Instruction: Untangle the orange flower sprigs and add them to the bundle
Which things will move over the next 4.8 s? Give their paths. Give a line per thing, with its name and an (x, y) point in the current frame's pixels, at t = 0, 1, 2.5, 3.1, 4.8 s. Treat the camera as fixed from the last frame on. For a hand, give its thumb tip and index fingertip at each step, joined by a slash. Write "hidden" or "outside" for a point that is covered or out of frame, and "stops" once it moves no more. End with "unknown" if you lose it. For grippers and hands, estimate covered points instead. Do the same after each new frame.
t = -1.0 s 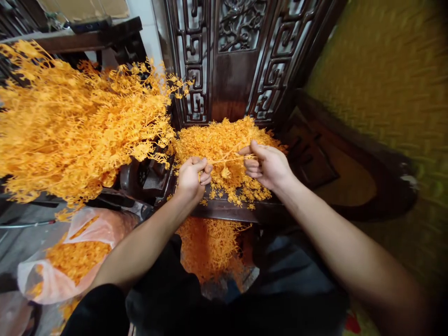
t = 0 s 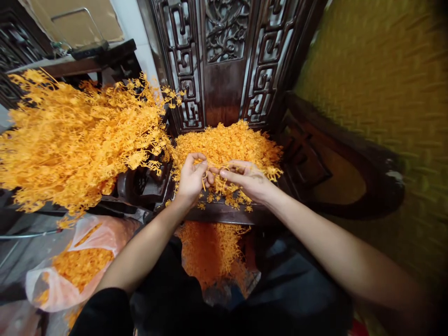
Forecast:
orange flower sprig: (216, 172) (183, 139) (208, 166) (208, 168) (194, 264)
left hand: (211, 161)/(204, 161) (191, 144)/(191, 150) (210, 157)/(199, 154) (205, 152)/(203, 150) (202, 264)/(198, 264)
right hand: (220, 174)/(223, 172) (208, 199)/(213, 200) (215, 164)/(219, 152) (206, 180)/(218, 190) (142, 115)/(141, 107)

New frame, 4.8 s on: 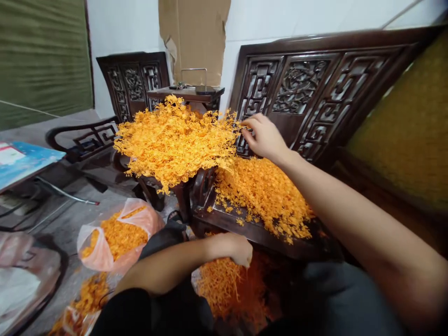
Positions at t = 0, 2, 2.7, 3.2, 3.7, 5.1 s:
orange flower sprig: (232, 129) (330, 173) (373, 178) (364, 186) (304, 193) (312, 188)
left hand: (252, 268)/(251, 265) (216, 108)/(186, 111) (238, 205)/(231, 191) (286, 200)/(286, 200) (310, 195)/(302, 182) (302, 200)/(302, 194)
right hand: (244, 132)/(240, 127) (337, 174)/(337, 167) (384, 185)/(391, 187) (379, 190)/(383, 191) unknown

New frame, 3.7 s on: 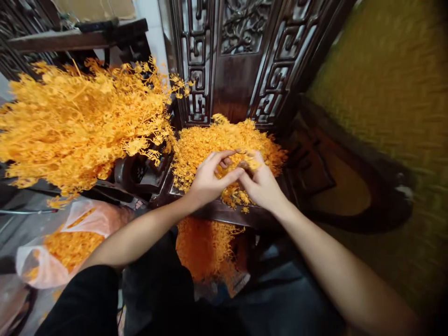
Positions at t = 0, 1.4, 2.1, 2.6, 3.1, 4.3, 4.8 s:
orange flower sprig: (237, 166) (242, 159) (216, 176) (213, 168) (222, 190) (226, 198) (220, 187)
left hand: (241, 168)/(236, 153) (232, 177)/(235, 169) (212, 166)/(213, 158) (198, 173)/(209, 171) (220, 180)/(215, 180) (238, 200)/(240, 188) (229, 191)/(222, 194)

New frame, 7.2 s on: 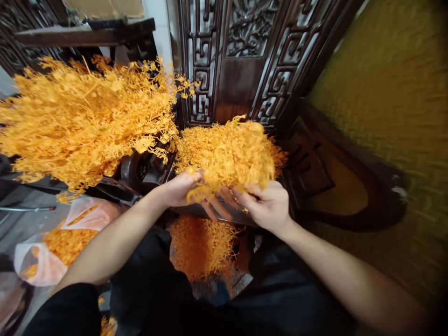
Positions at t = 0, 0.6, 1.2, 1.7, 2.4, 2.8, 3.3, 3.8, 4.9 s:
orange flower sprig: (227, 168) (231, 185) (225, 177) (227, 182) (230, 168) (231, 168) (229, 162) (231, 163) (226, 159)
left hand: (214, 170)/(223, 189) (237, 171)/(230, 186) (221, 162)/(221, 176) (222, 190)/(211, 203) (230, 159)/(225, 176) (222, 167)/(214, 184) (222, 158)/(219, 173) (225, 164)/(219, 181) (222, 166)/(216, 181)
right hand: (234, 189)/(239, 200) (234, 175)/(243, 187) (220, 178)/(233, 152) (275, 126)/(269, 135) (232, 140)/(229, 144) (266, 130)/(259, 142) (236, 139)/(239, 136) unknown

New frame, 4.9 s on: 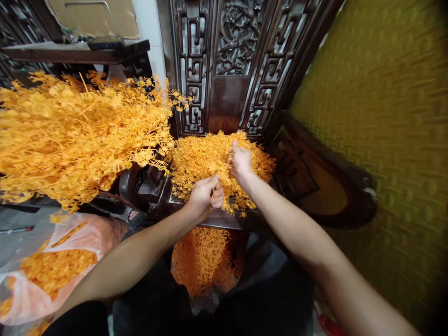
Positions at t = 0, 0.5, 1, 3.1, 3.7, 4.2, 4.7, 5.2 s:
orange flower sprig: (223, 170) (220, 178) (221, 182) (227, 180) (218, 168) (222, 168) (211, 165) (214, 171)
left hand: (221, 177)/(217, 192) (214, 180)/(211, 194) (216, 180)/(214, 189) (224, 179)/(218, 196) (214, 160)/(212, 174) (218, 169)/(214, 182) (204, 168)/(196, 184) (211, 169)/(206, 185)
right hand: (240, 135)/(241, 151) (246, 140)/(246, 144) (214, 161)/(218, 161) unknown

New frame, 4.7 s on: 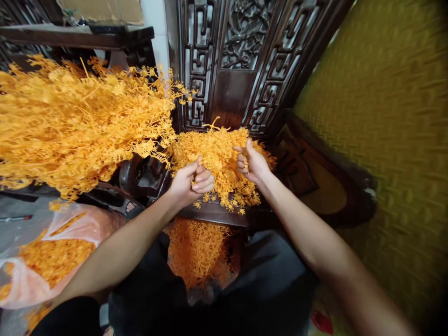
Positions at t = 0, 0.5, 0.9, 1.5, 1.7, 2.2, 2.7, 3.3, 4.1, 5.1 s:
orange flower sprig: (213, 159) (215, 165) (222, 164) (216, 157) (223, 155) (228, 160) (218, 163) (223, 173) (219, 175) (226, 176)
left hand: (205, 161)/(197, 176) (212, 163)/(206, 178) (219, 164)/(214, 177) (214, 157)/(212, 171) (218, 154)/(216, 168) (226, 166)/(219, 182) (208, 163)/(210, 173) (216, 172)/(213, 176) (207, 182)/(203, 194) (218, 175)/(212, 183)
right hand: (244, 136)/(235, 148) (221, 143)/(224, 159) unknown

